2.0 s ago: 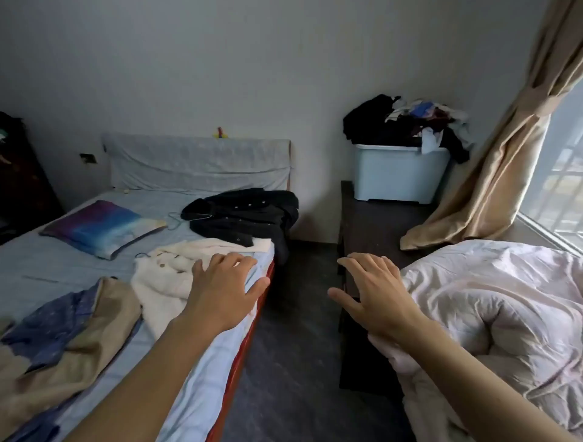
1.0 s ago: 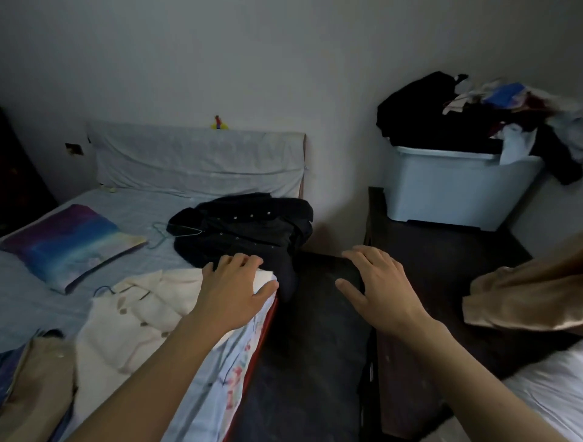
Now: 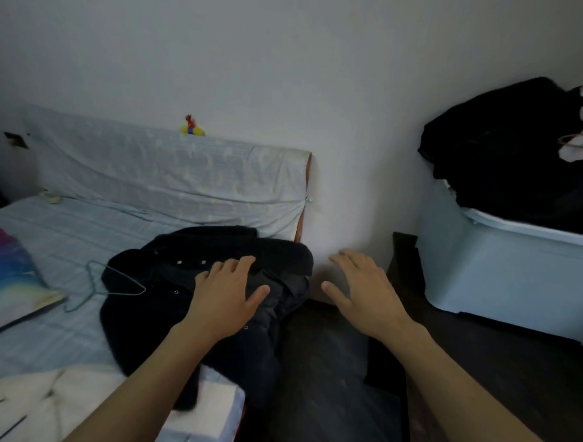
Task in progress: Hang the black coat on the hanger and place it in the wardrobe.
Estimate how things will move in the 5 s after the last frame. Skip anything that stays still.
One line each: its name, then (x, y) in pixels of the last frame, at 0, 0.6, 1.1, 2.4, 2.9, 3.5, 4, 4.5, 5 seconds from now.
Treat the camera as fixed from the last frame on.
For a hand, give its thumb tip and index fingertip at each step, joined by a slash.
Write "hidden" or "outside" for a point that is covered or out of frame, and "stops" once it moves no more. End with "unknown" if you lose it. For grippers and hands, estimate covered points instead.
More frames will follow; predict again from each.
teal wire hanger: (105, 285) (105, 285) (105, 285) (105, 285) (105, 285) (105, 285) (108, 286) (106, 284) (92, 287)
left hand: (268, 283)/(253, 254) (267, 213)/(253, 204) (218, 188)/(206, 185) (153, 199)/(137, 212) (124, 225)/(111, 233) (114, 252)/(100, 258) (126, 273)/(97, 281) (125, 274)/(94, 275) (119, 290)/(89, 279)
right hand: (324, 281)/(331, 251) (304, 204)/(305, 190) (243, 174)/(245, 168) (170, 183)/(162, 180) (144, 207)/(138, 204) (123, 237)/(117, 232) (132, 257)/(119, 246) (132, 257)/(121, 246) (127, 243)/(124, 240)

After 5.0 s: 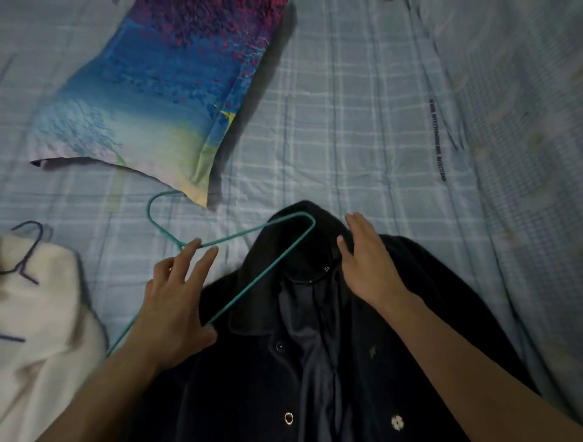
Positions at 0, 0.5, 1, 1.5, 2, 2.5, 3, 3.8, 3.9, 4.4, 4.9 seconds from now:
black coat: (319, 355) (319, 355) (319, 355) (319, 355) (314, 361) (308, 359) (298, 361) (301, 362) (303, 361) (322, 353) (312, 348)
teal wire hanger: (202, 272) (283, 287) (311, 267) (297, 265) (298, 271) stops
left hand: (211, 341)/(214, 253) (268, 344)/(300, 265) (306, 317)/(314, 267) (266, 314)/(263, 287) (300, 337)/(268, 326) (247, 354)/(244, 330) (178, 346)/(179, 332) (190, 351)/(186, 334) (217, 355)/(213, 338) (318, 366)/(317, 342) (273, 317)/(264, 271)
right hand: (339, 237)/(349, 213) (330, 234)/(326, 224) (312, 266)/(326, 236) (291, 289)/(295, 251) (286, 317)/(282, 298) (302, 323)/(300, 321) (305, 319)/(305, 321) (308, 343)/(303, 327) (314, 340)/(303, 320) (337, 306)/(332, 266) (331, 291)/(340, 254)

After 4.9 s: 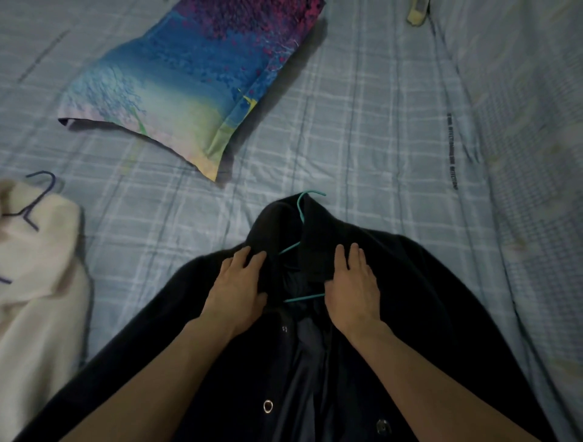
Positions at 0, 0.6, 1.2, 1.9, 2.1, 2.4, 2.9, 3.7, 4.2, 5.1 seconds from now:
black coat: (301, 351) (306, 335) (313, 305) (312, 333) (308, 372) outside hidden hidden hidden hidden
teal wire hanger: (297, 257) (297, 257) (297, 250) (304, 226) (304, 232) (301, 244) (304, 333) (341, 372) outside hidden
left hand: (265, 294)/(262, 247) (294, 248)/(291, 234) (301, 196)/(300, 195) (305, 169)/(317, 171) (303, 168)/(318, 167) (309, 140)/(334, 138) unknown
right hand: (328, 276)/(342, 241) (328, 266)/(329, 233) (301, 271)/(329, 222) (320, 243)/(323, 186) (362, 228)/(339, 208) (366, 233)/(328, 206) (308, 352)/(328, 371) outside unknown

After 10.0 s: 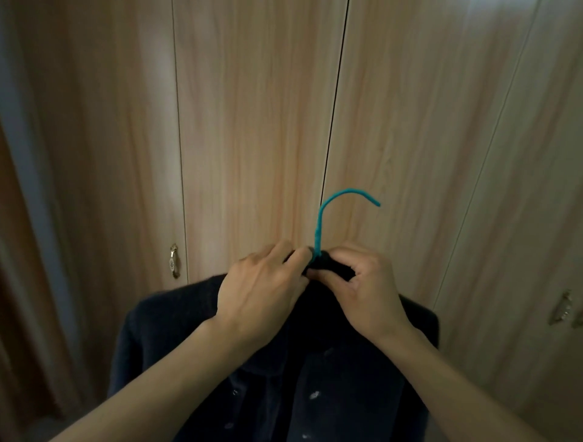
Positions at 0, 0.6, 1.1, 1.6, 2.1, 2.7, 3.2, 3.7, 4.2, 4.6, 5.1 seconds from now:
black coat: (282, 369) (312, 295) (300, 299) (265, 327) (270, 308) (274, 314) (270, 327) (249, 340) (247, 351) (245, 358) (266, 366)
teal wire hanger: (317, 257) (307, 234) (299, 252) (279, 286) (283, 272) (281, 277) (275, 293) (265, 305) (265, 309) (275, 307) (290, 321)
light wooden wardrobe door with brass handle: (410, 173) (410, 173) (410, 173) (410, 173) (410, 173) (384, 215) (382, 220) (385, 223) (388, 220) (390, 219) (414, 221)
left hand: (304, 278)/(301, 261) (305, 247)/(303, 240) (302, 261)/(297, 259) (276, 292)/(276, 286) (281, 278)/(279, 273) (281, 283)/(277, 279) (273, 301)/(272, 293) (261, 312)/(263, 303) (260, 316)/(263, 308) (267, 319)/(271, 302) (282, 335)/(287, 316)
right hand: (309, 269)/(306, 256) (310, 241)/(306, 233) (315, 242)/(310, 247) (315, 273)/(312, 270) (309, 273)/(314, 269) (308, 279)/(314, 274) (310, 287)/(319, 275) (317, 302)/(320, 266) (322, 292)/(324, 274) (334, 305)/(336, 294) (365, 329)/(364, 320)

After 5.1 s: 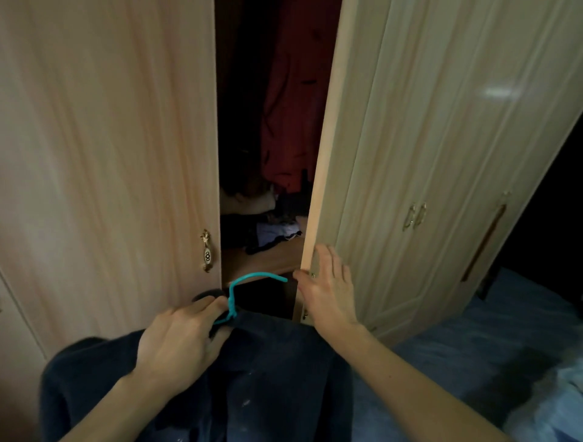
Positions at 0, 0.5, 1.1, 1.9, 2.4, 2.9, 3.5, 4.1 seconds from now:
black coat: (219, 383) (286, 391) (336, 374) (360, 337) (387, 322) (390, 320) (379, 305) (366, 304)
teal wire hanger: (231, 314) (294, 322) (343, 303) (369, 272) (386, 251) (379, 248) (368, 231) (374, 229)
light wooden wardrobe door with brass handle: (337, 164) (371, 169) (396, 156) (420, 148) stops
left hand: (226, 334)/(227, 310) (291, 344)/(294, 320) (338, 326)/(347, 304) (366, 289)/(371, 269) (393, 264)/(384, 252) (392, 259)/(379, 239) (372, 246)/(370, 217) (304, 212)/(297, 204)
right hand: (307, 287)/(306, 278) (380, 307)/(367, 265) (406, 294)/(432, 250) (449, 274)/(473, 239) (399, 280)/(402, 268) (385, 261)/(384, 256) (373, 247)/(369, 239) (380, 243)/(379, 244)

